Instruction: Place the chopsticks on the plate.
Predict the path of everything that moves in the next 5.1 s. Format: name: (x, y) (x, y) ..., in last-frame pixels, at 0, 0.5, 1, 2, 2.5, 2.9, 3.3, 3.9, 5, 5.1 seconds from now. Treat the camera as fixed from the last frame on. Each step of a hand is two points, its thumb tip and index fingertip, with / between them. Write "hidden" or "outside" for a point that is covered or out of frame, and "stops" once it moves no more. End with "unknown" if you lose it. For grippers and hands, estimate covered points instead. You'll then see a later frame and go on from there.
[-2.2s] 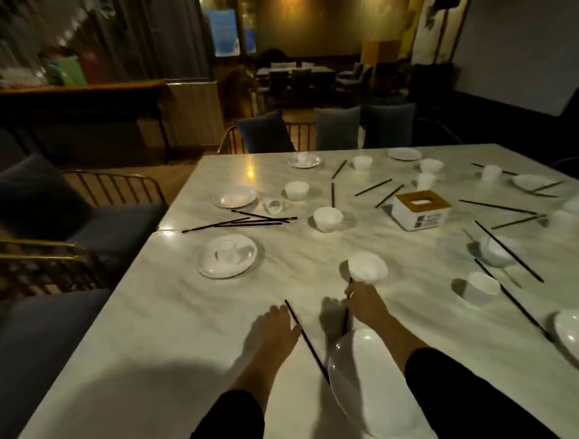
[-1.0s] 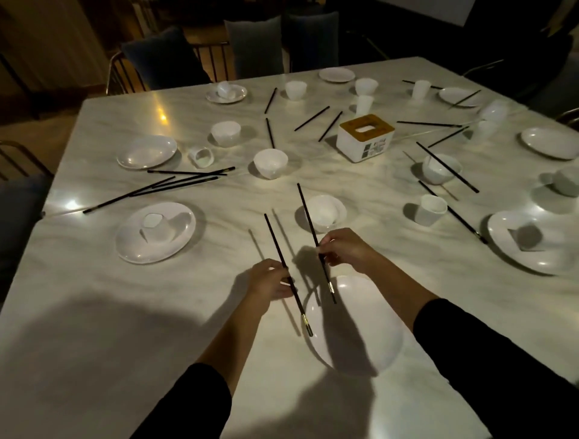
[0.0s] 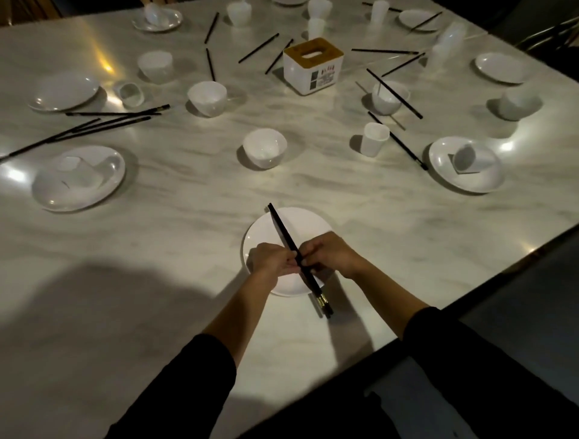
black chopstick with gold band: (298, 260) (297, 260) (298, 259) (298, 257) (305, 248) stops
black chopstick with gold band: (301, 259) (301, 259) (301, 258) (301, 257) (308, 247) stops
white round plate: (289, 251) (289, 251) (289, 251) (289, 251) (289, 251) (295, 248) (310, 226) stops
small white bowl: (265, 148) (265, 148) (265, 148) (265, 148) (265, 148) (265, 148) (265, 148) (265, 147) (248, 189) (250, 189)
small white cup: (375, 139) (375, 139) (375, 139) (375, 139) (375, 139) (375, 139) (375, 139) (375, 138) (313, 170) (314, 169)
left hand: (296, 258)/(295, 259) (295, 258)/(293, 257) (293, 258)/(295, 257) (295, 258)/(294, 255) (246, 255)/(236, 239) (248, 259)/(252, 248) (270, 232)/(271, 229) (268, 153)/(251, 160) (246, 199)/(234, 194) (245, 205)/(235, 195)
right hand: (307, 266)/(300, 258) (309, 266)/(303, 261) (309, 265)/(302, 261) (307, 264)/(299, 249) (340, 236)/(340, 223) (342, 239)/(333, 226) (350, 223)/(343, 210) (365, 159)/(387, 127) (317, 185)/(311, 156) (318, 184)/(312, 157)

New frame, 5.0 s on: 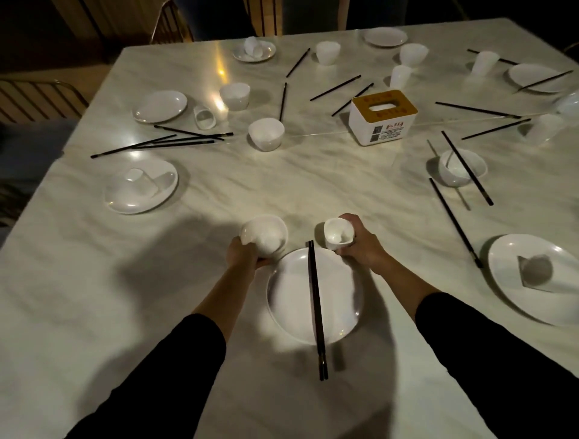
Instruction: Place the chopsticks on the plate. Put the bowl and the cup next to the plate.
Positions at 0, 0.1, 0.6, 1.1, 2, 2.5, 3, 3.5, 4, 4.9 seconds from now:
left hand: (257, 249)/(251, 238) (255, 255)/(252, 240) (266, 287)/(274, 283) (264, 286)/(272, 286) (249, 259)/(251, 253) (299, 303)/(302, 303) (316, 319)/(317, 310) (317, 319)/(319, 310) (317, 319)/(319, 310) (414, 273)/(426, 266)
right hand: (336, 252)/(340, 220) (337, 252)/(341, 220) (342, 252)/(342, 219) (341, 255)/(346, 220) (330, 251)/(341, 216) (336, 287)/(331, 281) (325, 309)/(320, 294) (327, 311)/(322, 293) (327, 312)/(323, 294) (441, 276)/(439, 263)

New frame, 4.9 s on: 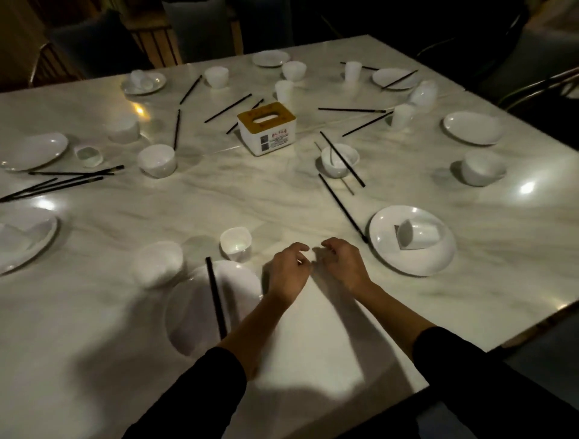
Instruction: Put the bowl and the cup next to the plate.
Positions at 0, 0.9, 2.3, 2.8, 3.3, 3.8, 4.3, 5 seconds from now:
small white cup: (418, 234) (413, 228) (408, 184) stops
black chopstick with gold band: (344, 208) (344, 208) (345, 206) (327, 207) (339, 207) (404, 239) (406, 243) (411, 240)
black chopstick with gold band: (343, 159) (343, 159) (343, 159) (338, 163) (375, 163) (416, 235) stops
left hand: (298, 261)/(310, 252) (389, 242)/(374, 239) (368, 218)/(359, 224) (336, 198)/(333, 202) (352, 197)/(352, 196) (419, 234)/(417, 229) (422, 240)/(415, 236) (426, 239)/(418, 234)
right hand: (324, 258)/(323, 246) (414, 245)/(410, 216) (395, 162)/(395, 151) (340, 157)/(338, 151) (375, 160)/(378, 164) (423, 227)/(418, 227) (424, 229)/(415, 228) (427, 235)/(420, 231)

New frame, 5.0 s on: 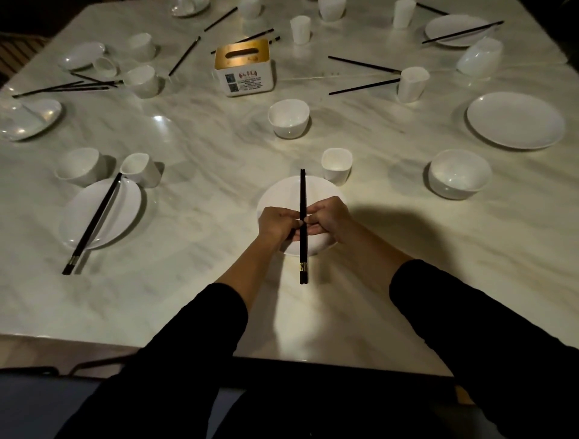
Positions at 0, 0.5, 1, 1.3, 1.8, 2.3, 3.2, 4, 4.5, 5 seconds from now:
small white bowl: (289, 119) (289, 119) (289, 119) (289, 119) (288, 117) (282, 126) (257, 162) stops
left hand: (300, 228)/(301, 220) (274, 218)/(276, 210) (251, 215)/(254, 207) (255, 213)/(253, 208) (270, 120)/(269, 137) (284, 132)/(267, 134) (243, 168)/(242, 174) (241, 171)/(246, 175) (257, 200)/(257, 194) (250, 191)/(254, 189)
right hand: (310, 225)/(304, 218) (333, 189)/(332, 192) (332, 177)/(340, 145) (322, 174)/(335, 142) (321, 180)/(338, 153) (325, 181)/(340, 160) (326, 178)/(340, 154) (326, 176)/(337, 153) (324, 176)/(334, 151) (325, 195)/(328, 190)

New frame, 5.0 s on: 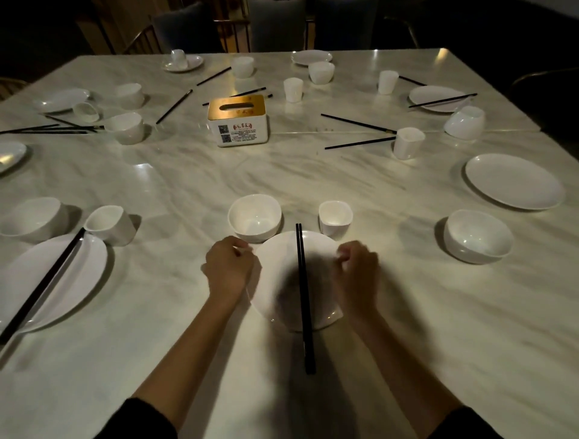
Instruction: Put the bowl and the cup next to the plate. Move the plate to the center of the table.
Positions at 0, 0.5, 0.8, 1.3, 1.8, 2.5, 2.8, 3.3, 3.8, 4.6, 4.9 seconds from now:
black chopstick with gold band: (302, 297) (302, 297) (301, 297) (318, 270) stops
black chopstick with gold band: (307, 297) (307, 297) (306, 297) (320, 271) stops
left hand: (246, 254)/(251, 251) (293, 271)/(300, 266) (296, 272)/(304, 265) (279, 263)/(287, 262) (246, 232)/(244, 230) (360, 233)/(360, 217) (410, 200)/(398, 179) (517, 189)/(490, 179) (566, 184)/(532, 177) outside/(553, 174) outside/(565, 187)
right hand: (336, 260)/(338, 253) (307, 272)/(305, 264) (307, 273)/(303, 265) (316, 262)/(318, 255) (330, 233)/(336, 197) (379, 253)/(387, 224) (450, 188)/(451, 171) (570, 219)/(565, 191) outside outside outside

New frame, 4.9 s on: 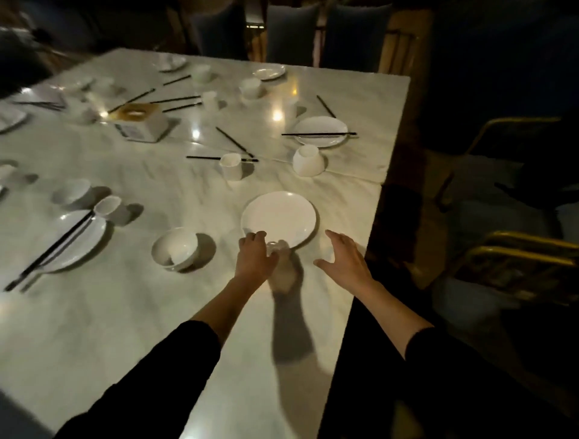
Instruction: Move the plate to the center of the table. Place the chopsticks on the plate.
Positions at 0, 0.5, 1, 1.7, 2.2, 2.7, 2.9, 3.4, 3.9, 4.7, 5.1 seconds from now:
black chopstick with gold band: (222, 158) (222, 158) (222, 158) (222, 158) (228, 159) (195, 138) (210, 164) (270, 222) (285, 224) stops
black chopstick with gold band: (235, 143) (235, 143) (235, 143) (235, 143) (236, 145) (221, 132) (229, 147) (281, 215) (286, 220) stops
left hand: (275, 253)/(264, 235) (249, 215)/(228, 196) (244, 152)/(228, 143) (222, 146)/(211, 149) (225, 149)/(223, 153) (199, 133)/(197, 131) (215, 159)/(213, 157) (276, 216)/(272, 220) (285, 219)/(282, 220) stops
right hand: (315, 260)/(329, 231) (317, 208)/(323, 175) (294, 162)/(292, 141) (243, 144)/(237, 140) (234, 138)/(232, 138) (222, 128)/(219, 129) (228, 142)/(225, 143) (280, 209)/(278, 210) (285, 212)/(280, 213) (290, 213)/(275, 210) (289, 213)/(275, 210)

